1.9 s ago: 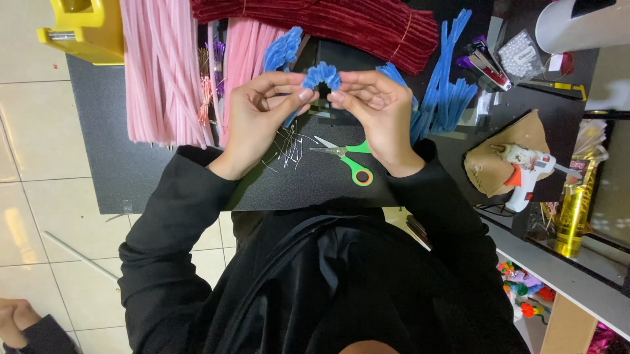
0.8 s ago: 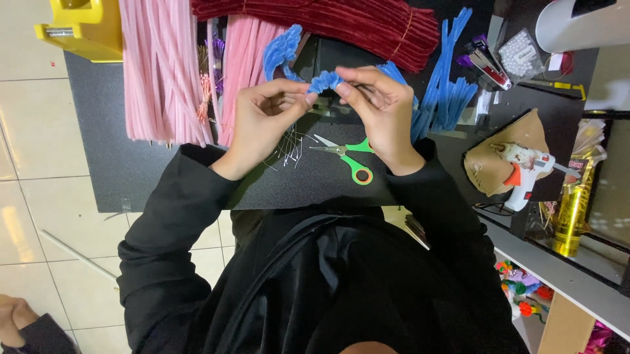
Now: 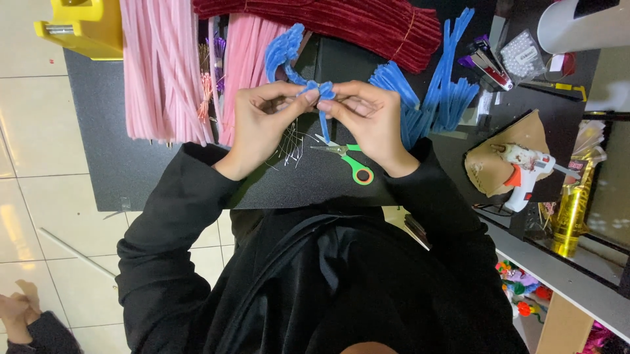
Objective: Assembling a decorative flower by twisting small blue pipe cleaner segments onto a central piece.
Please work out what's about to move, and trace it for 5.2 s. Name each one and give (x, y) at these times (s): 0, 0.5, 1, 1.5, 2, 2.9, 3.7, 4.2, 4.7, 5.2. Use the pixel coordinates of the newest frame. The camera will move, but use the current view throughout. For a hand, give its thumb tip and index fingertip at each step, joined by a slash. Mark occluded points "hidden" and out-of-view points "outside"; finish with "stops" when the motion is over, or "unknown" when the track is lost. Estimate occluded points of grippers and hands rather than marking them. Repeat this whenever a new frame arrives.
blue pipe cleaner flower: (320, 90) (325, 79) (325, 86) (324, 100) (328, 88) (322, 76) (319, 77) (317, 75) (315, 72) (316, 80)
left hand: (318, 95)/(317, 88) (301, 85)/(308, 60) (310, 87)/(321, 75) (319, 100)/(323, 89) (316, 97)/(319, 80) (311, 99)/(314, 81) (314, 93)/(307, 86) (315, 95)/(306, 86) (309, 90)/(306, 80) (326, 96)/(323, 96)
right hand: (320, 104)/(323, 88) (342, 86)/(340, 74) (338, 86)/(338, 75) (328, 98)/(329, 89) (343, 81)/(342, 74) (328, 104)/(335, 75) (318, 111)/(323, 104) (316, 116)/(324, 103) (312, 120)/(321, 107) (309, 122)/(319, 112)

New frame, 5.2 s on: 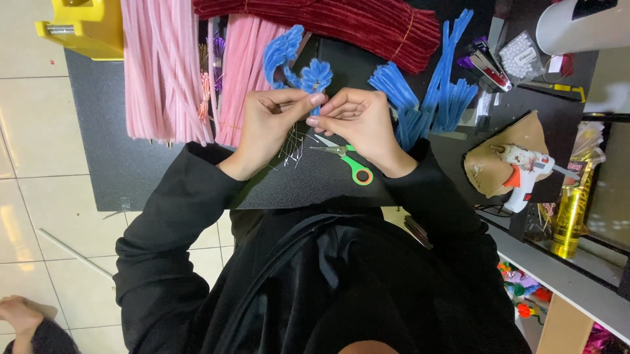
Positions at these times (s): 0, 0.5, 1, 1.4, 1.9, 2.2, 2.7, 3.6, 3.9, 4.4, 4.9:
blue pipe cleaner flower: (316, 81) (309, 74) (324, 92) (334, 107) (332, 101) (332, 97) (322, 90) (322, 101) stops
left hand: (326, 96)/(323, 96) (316, 86)/(317, 88) (328, 108)/(332, 108) (331, 123)/(337, 119) (330, 116)/(337, 119) (332, 112)/(337, 115) (329, 103)/(333, 105) (329, 115)/(334, 119) (326, 110)/(333, 113) stops
right hand: (309, 122)/(319, 112) (310, 121)/(315, 108) (352, 79)/(343, 73) (325, 109)/(327, 94) (322, 108)/(325, 82) (321, 102)/(325, 72) (324, 101)/(330, 98) (324, 99)/(326, 105) (346, 83)/(335, 79) (329, 98)/(330, 96) (346, 82)/(336, 77)

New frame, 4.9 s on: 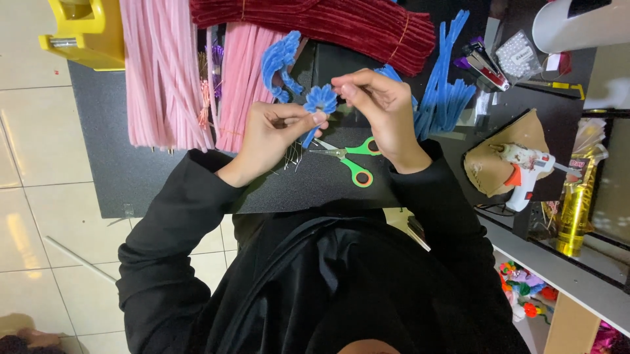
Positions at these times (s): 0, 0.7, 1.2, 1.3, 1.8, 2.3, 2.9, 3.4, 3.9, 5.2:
blue pipe cleaner flower: (320, 102) (323, 109) (324, 110) (328, 110) (328, 112) (320, 99) (324, 106) (328, 115) (329, 112) (327, 109)
left hand: (326, 114)/(329, 115) (328, 126)/(332, 127) (329, 122)/(334, 123) (329, 121)/(333, 123) (329, 122)/(333, 124) (325, 113)/(330, 114) (329, 122)/(334, 122) (332, 129)/(337, 124) (331, 124)/(331, 140) (330, 117)/(334, 116)
right hand: (342, 87)/(333, 82) (324, 107)/(326, 109) (327, 101)/(325, 107) (340, 88)/(323, 98) (339, 88)/(328, 102) (325, 106)/(327, 87) (322, 105)/(327, 113) (323, 108)/(323, 105) (326, 113)/(319, 100) (349, 90)/(320, 95)

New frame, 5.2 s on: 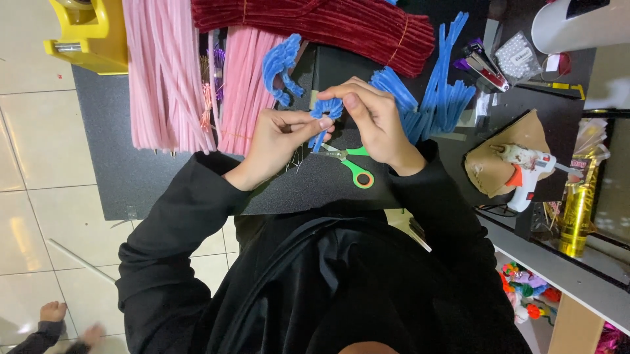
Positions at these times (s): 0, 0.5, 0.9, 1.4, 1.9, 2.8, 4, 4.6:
blue pipe cleaner flower: (327, 111) (318, 101) (314, 96) (321, 102) (327, 117) (313, 95) (329, 112) (335, 144)
left hand: (330, 119)/(334, 119) (324, 112)/(328, 112) (317, 110)/(326, 112) (323, 118)/(329, 116) (330, 125)/(334, 131) (315, 111)/(323, 110) (328, 125)/(333, 125) (329, 154)/(334, 154)
right hand: (349, 92)/(320, 98) (369, 82)/(327, 87) (351, 87)/(329, 90) (360, 108)/(325, 79) (348, 119)/(312, 107) (396, 83)/(339, 89) (315, 123)/(317, 100) (329, 129)/(324, 141)

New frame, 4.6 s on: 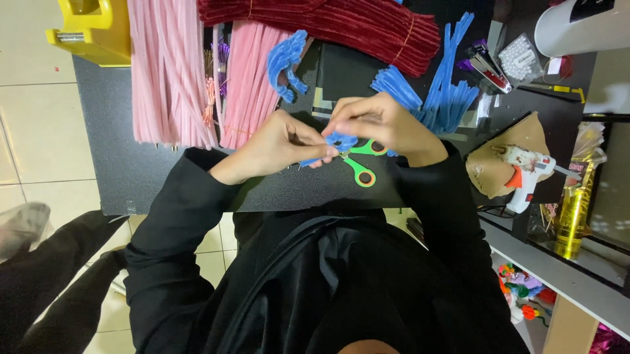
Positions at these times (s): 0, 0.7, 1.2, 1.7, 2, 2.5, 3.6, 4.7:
blue pipe cleaner flower: (339, 143) (336, 154) (337, 153) (336, 126) (326, 103) (327, 101) (330, 104) (322, 96)
left hand: (333, 152)/(338, 153) (327, 164)/(329, 168) (329, 159)/(332, 162) (330, 140)/(332, 144) (319, 123)/(321, 119) (315, 117)/(316, 119) (324, 124)/(327, 119) (324, 109)/(327, 104)
right hand: (334, 127)/(329, 139) (331, 149)/(325, 146) (331, 146)/(329, 143) (342, 104)/(335, 92) (316, 117)/(321, 111) (321, 111)/(322, 111) (319, 116)/(333, 77) (338, 96)/(336, 79)

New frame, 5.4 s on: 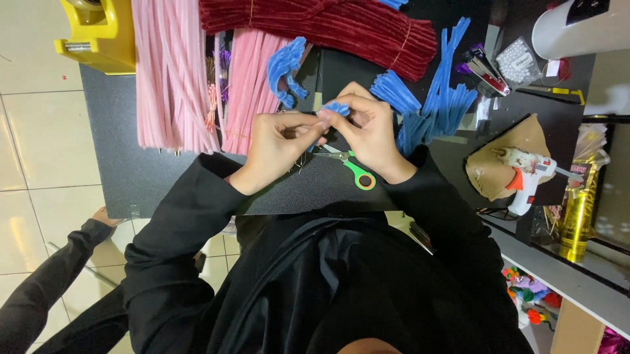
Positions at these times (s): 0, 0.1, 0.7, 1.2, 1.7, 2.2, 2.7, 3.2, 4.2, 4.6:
blue pipe cleaner flower: (334, 110) (334, 109) (337, 119) (325, 103) (323, 94) (316, 104) (311, 110) (314, 101) (317, 105) (317, 111)
left hand: (328, 128)/(333, 123) (327, 128)/(333, 123) (330, 133)/(335, 127) (323, 116)/(327, 113) (335, 123)/(322, 88) (323, 109)/(320, 92) (318, 110)/(320, 97) (316, 105)/(314, 87) (318, 105)/(316, 99) (320, 109)/(320, 104)
right hand: (318, 111)/(319, 110) (320, 111)/(319, 109) (359, 90)/(315, 101) (375, 76)/(344, 75) (330, 104)/(335, 100) (325, 112)/(327, 101) (322, 112)/(321, 105) (327, 112)/(327, 95) (324, 114)/(323, 97) (319, 123)/(323, 115)

